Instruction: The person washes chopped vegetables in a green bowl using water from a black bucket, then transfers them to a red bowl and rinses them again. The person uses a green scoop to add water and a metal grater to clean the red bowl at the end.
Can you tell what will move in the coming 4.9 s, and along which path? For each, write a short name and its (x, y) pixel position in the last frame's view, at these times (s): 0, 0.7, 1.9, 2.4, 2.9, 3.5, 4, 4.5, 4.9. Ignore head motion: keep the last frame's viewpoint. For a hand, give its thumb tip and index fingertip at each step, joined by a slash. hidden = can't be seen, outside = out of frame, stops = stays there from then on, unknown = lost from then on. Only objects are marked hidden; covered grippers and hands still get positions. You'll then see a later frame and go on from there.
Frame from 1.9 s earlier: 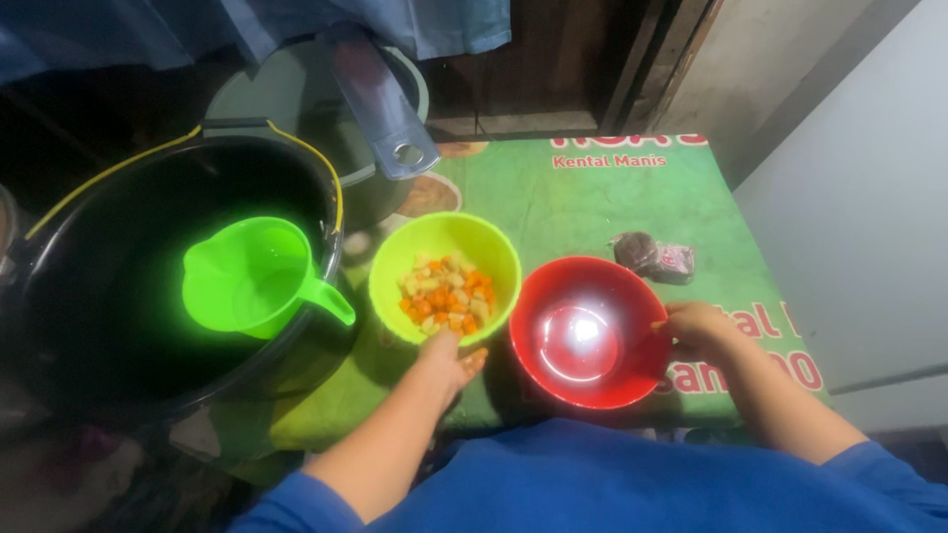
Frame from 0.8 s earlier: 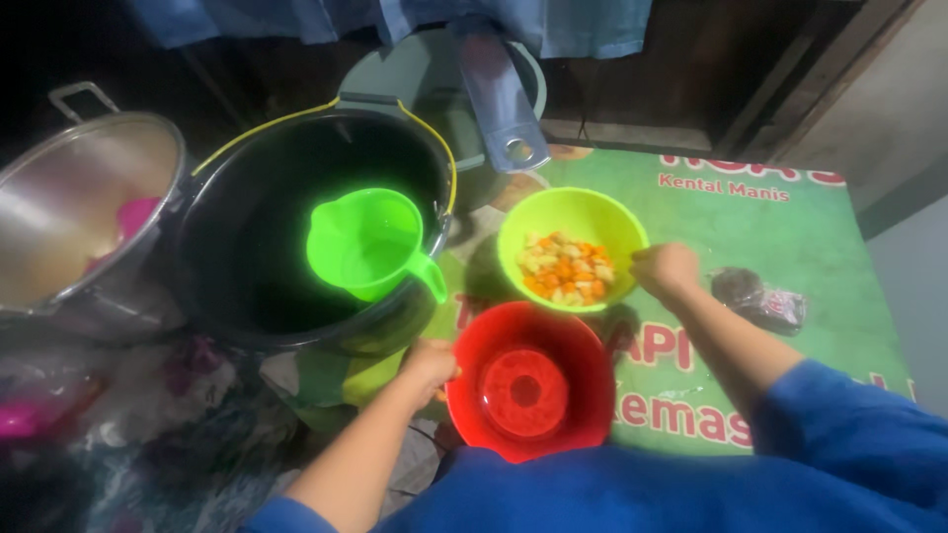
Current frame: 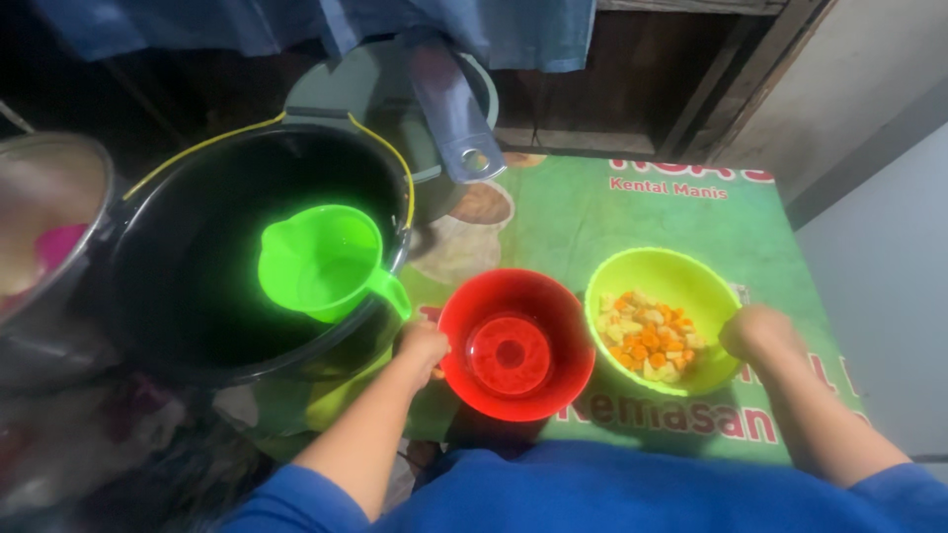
red bowl: (514, 343) (516, 343) (509, 363) (509, 363) (509, 363) (509, 363) (508, 360) (513, 369) (506, 391)
flat metal grater: (453, 107) (453, 107) (480, 147) (470, 168) (475, 212) (473, 267) (489, 254) (497, 251) (487, 249)
left hand: (446, 345)/(450, 341) (493, 317)/(483, 287) (481, 202)/(487, 227) (384, 89)/(403, 118) (533, 224)/(432, 125) (461, 255)/(456, 199) (476, 249)/(467, 183) (487, 282)/(466, 229) (473, 318)/(461, 277)
right hand: (737, 325)/(744, 328) (503, 168)/(500, 177) (556, 205)/(524, 238) (626, 247)/(617, 254) (532, 322)/(527, 326) (528, 358)/(519, 354) (499, 432)/(495, 413) (503, 442)/(493, 422) (500, 448)/(492, 429)

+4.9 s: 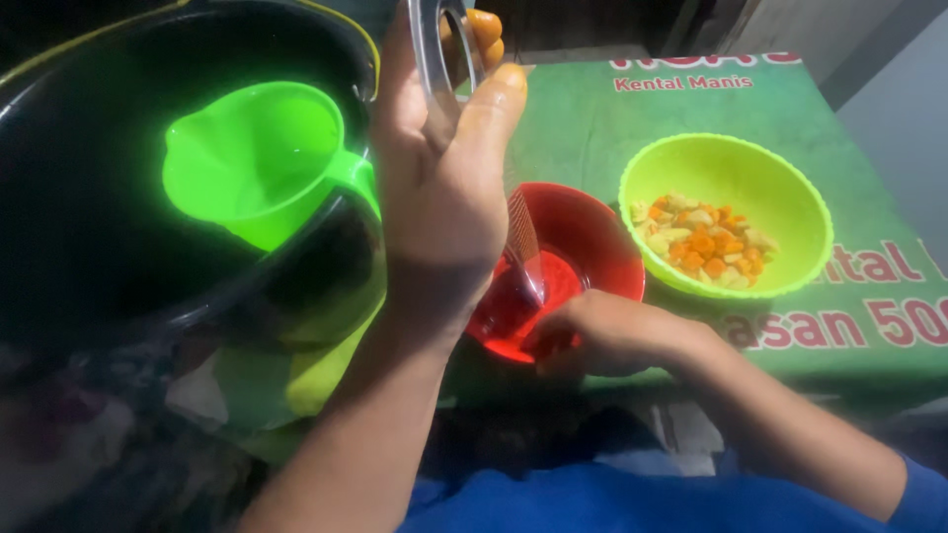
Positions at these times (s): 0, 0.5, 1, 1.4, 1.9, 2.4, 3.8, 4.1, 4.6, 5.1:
red bowl: (552, 274) (560, 325) (562, 351) (557, 337) (568, 326) (564, 326) (571, 317) (568, 319) (563, 281) (557, 287)
flat metal grater: (489, 148) (480, 245) (454, 268) (417, 259) (417, 264) (417, 263) (451, 243) (468, 202) (469, 181) (461, 187)
left hand: (505, 74)/(473, 2) (507, 135)/(487, 100) (455, 187)/(442, 153) (377, 195)/(385, 138) (302, 188)/(230, 66) (223, 184)/(268, 61) (318, 80)/outside (360, 21)/outside (395, 3)/outside (400, 11)/outside
right hand: (548, 370)/(532, 352) (572, 417)/(546, 398) (574, 441)/(549, 421) (594, 429)/(572, 407) (597, 420)/(572, 395) (607, 425)/(583, 399) (607, 429)/(584, 397) (605, 424)/(582, 405) (608, 372)/(579, 356) (568, 390)/(559, 358)

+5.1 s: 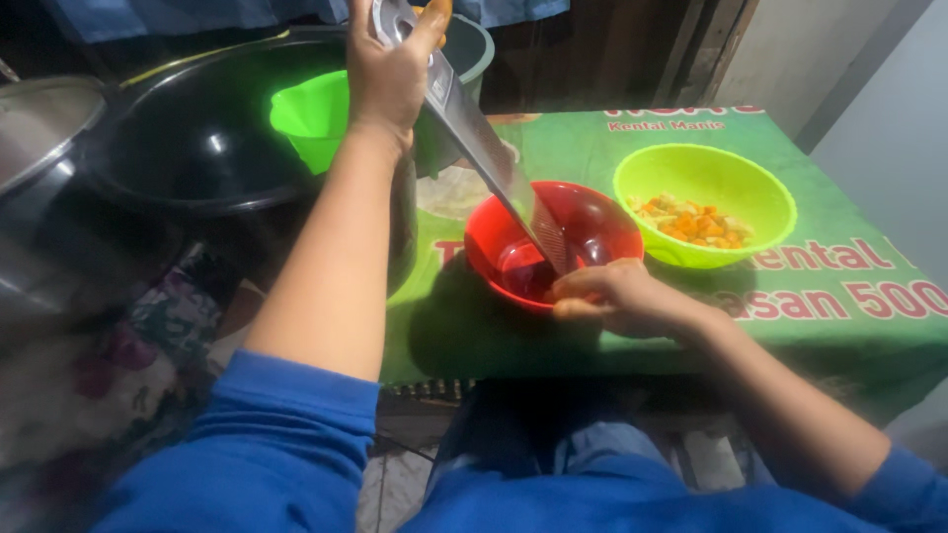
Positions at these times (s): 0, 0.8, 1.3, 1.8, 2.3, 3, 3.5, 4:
lime-green bowl of chopped vegetables: (704, 204) (704, 204) (701, 211) (723, 230) stops
flat metal grater: (477, 138) (472, 153) (479, 158) (477, 155) (483, 166) (471, 163) (464, 159) (461, 159)
small vegetable piece: hidden hidden hidden hidden (683, 211) (548, 216) (505, 189) (497, 183)
left hand: (443, 6)/outside (418, 8)/outside (419, 13)/outside (423, 11)/outside (403, 26)/(400, 20) (368, 7)/(393, 18) (363, 8)/(383, 23) (361, 9)/(377, 25)
right hand: (562, 313)/(555, 295) (575, 332)/(566, 322) (713, 268)/(700, 260) (681, 255)/(665, 235) (675, 214)/(664, 203) (547, 213)/(551, 204) (528, 190)/(509, 180) (518, 181)/(503, 172)

